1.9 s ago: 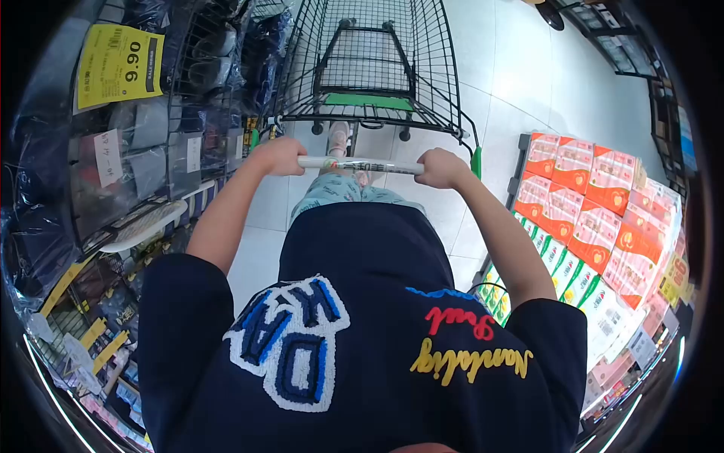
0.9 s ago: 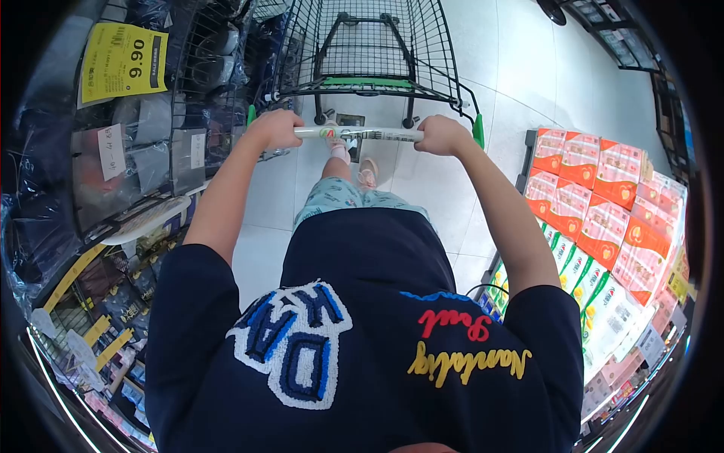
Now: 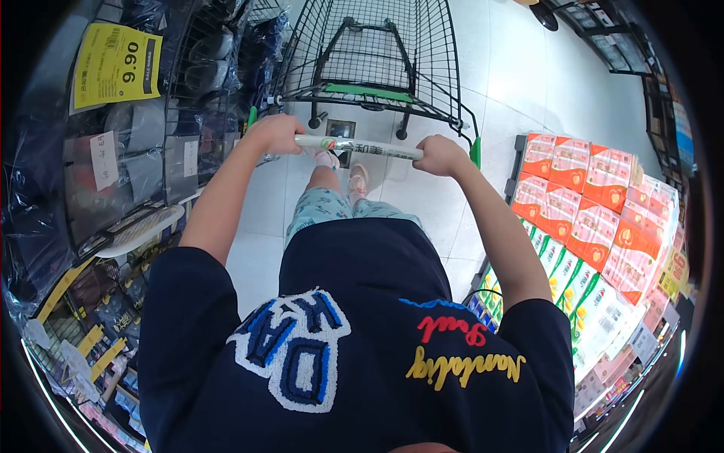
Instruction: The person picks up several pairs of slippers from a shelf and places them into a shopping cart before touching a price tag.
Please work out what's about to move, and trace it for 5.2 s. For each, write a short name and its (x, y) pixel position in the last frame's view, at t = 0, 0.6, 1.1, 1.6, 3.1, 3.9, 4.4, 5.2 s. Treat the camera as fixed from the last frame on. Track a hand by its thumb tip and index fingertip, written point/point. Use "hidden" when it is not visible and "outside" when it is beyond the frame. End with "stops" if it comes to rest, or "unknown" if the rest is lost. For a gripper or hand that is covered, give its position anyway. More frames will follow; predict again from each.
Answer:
black wire shopping cart with green trim: (371, 57) (368, 54) (360, 36) (333, 30) (279, 95) (286, 105) (277, 109) (275, 109)
left hand: (295, 151)/(300, 141) (294, 149)/(297, 141) (296, 145)/(298, 134) (281, 155)/(279, 147) outside outside outside outside
right hand: (419, 165)/(421, 160) (419, 161)/(422, 157) (422, 148)/(424, 141) (405, 157)/(414, 152) (280, 194)/(289, 178) (294, 190)/(300, 181) (290, 194)/(296, 184) (295, 190)/(302, 182)

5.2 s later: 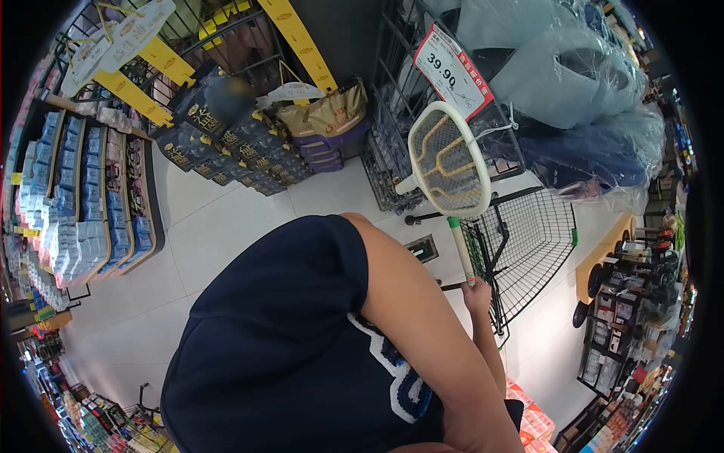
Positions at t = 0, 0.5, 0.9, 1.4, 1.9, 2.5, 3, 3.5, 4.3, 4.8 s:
left hand: outside outside outside outside outside outside outside outside outside (497, 451)/outside

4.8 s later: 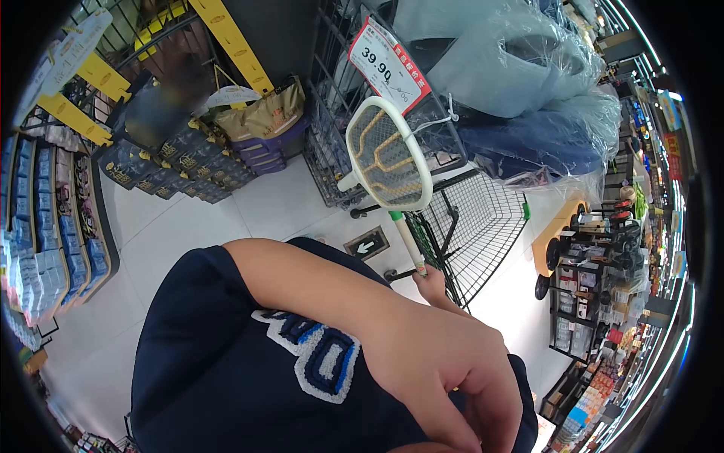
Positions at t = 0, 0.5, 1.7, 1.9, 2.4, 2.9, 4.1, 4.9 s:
navy slippers in plastic bag: (534, 142) (534, 142) (546, 145) (548, 144) (564, 189) (557, 306) (451, 216) (451, 216)
left hand: outside outside (485, 237)/(496, 159) (491, 245)/(508, 168) (491, 272)/(548, 247) (493, 325)/(525, 349) (434, 226)/(430, 220) (454, 254)/(455, 246)
right hand: (415, 274)/(418, 270) (416, 275)/(419, 272) (584, 169)/(564, 139) (598, 177)/(571, 139) (598, 252)/(623, 224) (567, 324)/(581, 302) (436, 225)/(430, 228) (448, 260)/(443, 261)

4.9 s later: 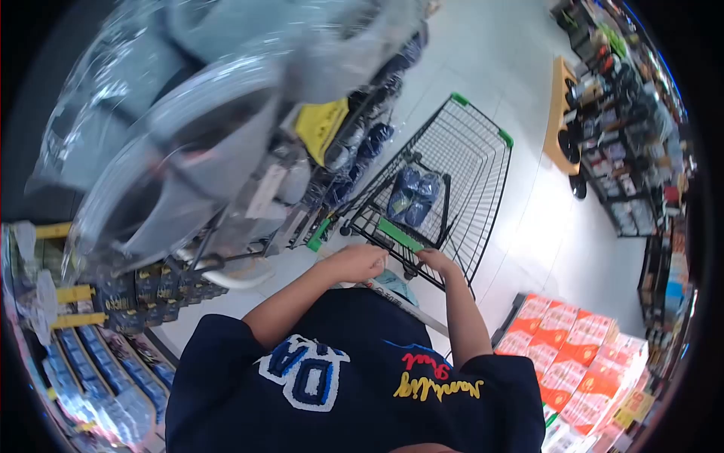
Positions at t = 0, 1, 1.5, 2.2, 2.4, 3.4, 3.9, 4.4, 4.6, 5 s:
gray slippers in plastic bag: (175, 170) (266, 90) (255, 130) (434, 239) (438, 228) (434, 158) stops
left hand: (381, 268)/(386, 254) (185, 270)/(122, 239) (186, 302)/(105, 282) (376, 291)/(357, 239) (396, 256)/(388, 206) (402, 253)/(402, 246) (405, 252)/(406, 246) (348, 313)/(363, 301) (277, 363)/(299, 355) (124, 277)/(94, 246)
right hand: (416, 254)/(416, 253) (249, 99)/(290, 60) (272, 196)/(272, 59) (481, 290)/(497, 254) (477, 264)/(484, 245) (432, 179)/(437, 182) (407, 239)/(411, 243) (382, 215)/(382, 213) (300, 198)/(289, 193) (147, 83)/(182, 58)

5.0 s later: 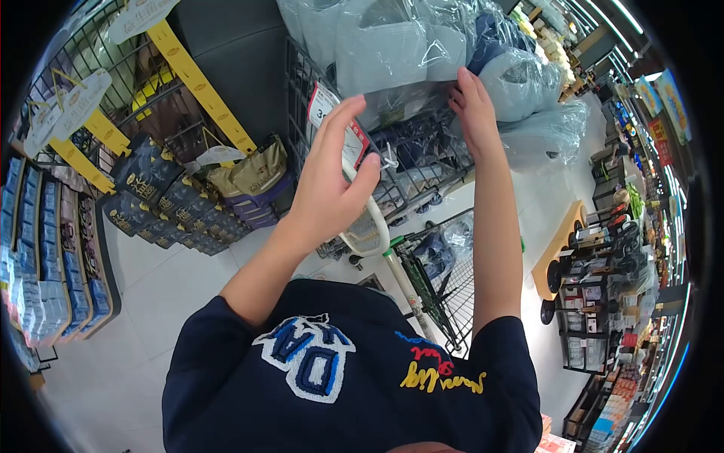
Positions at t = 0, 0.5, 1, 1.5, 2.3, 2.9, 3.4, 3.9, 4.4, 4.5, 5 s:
gray slippers in plastic bag: (398, 51) (403, 45) (500, 89) (559, 284) (492, 272) (459, 277) (464, 267) stops
gray slippers in plastic bag: (317, 28) (317, 28) (317, 28) (317, 28) (317, 28) (317, 28) (317, 28) (317, 28) (317, 28) (317, 28) (353, 14)
left hand: (374, 160)/(361, 106) (387, 112)/(338, 65) (437, 169)/(398, 78) (490, 367)/(511, 379) (464, 287)/(480, 277) (441, 299)/(434, 293) (447, 304)/(441, 298) (468, 307)/(468, 302) (422, 248)/(452, 241) (404, 228)/(430, 218) (319, 94)/(298, 57)
right hand: (463, 71)/(458, 70) (435, 57)/(460, 55) (529, 99)/(560, 94) (569, 228)/(584, 212) (487, 282)/(486, 292) (445, 283)/(448, 291) (432, 297)/(430, 303) (450, 292)/(451, 295) (521, 182)/(490, 136) (475, 113)/(464, 82) (384, 31)/(414, 27)

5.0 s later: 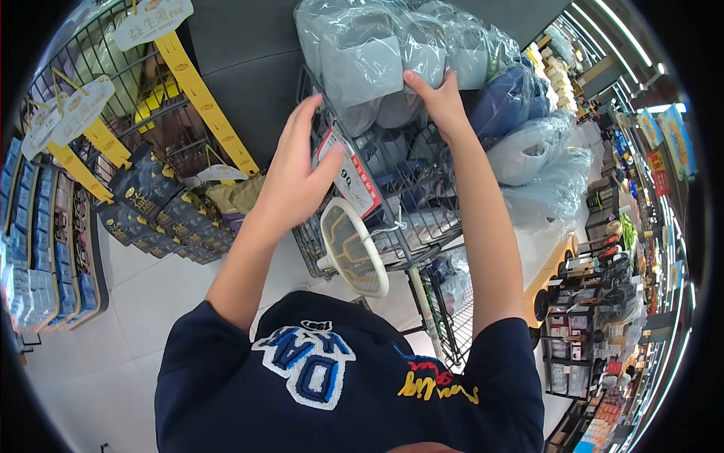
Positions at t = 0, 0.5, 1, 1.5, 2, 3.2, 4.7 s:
gray slippers in plastic bag: (379, 59) (399, 63) (523, 193) (539, 315) (500, 301) (482, 272) (482, 272)
gray slippers in plastic bag: hidden hidden hidden (526, 170) (526, 170) (526, 170) (365, 23)
left hand: (336, 148)/(317, 102) (382, 133)/(359, 79) (486, 273)/(481, 256) (535, 333)/(567, 349) (491, 320)/(511, 304) (496, 307)/(510, 296) (414, 10)/outside
right hand: (405, 74)/(434, 68) (444, 103)/(503, 86) (517, 283)/(574, 215) (548, 326)/(561, 279) (495, 314)/(492, 314) (477, 292)/(466, 281) (478, 210)/(478, 169)

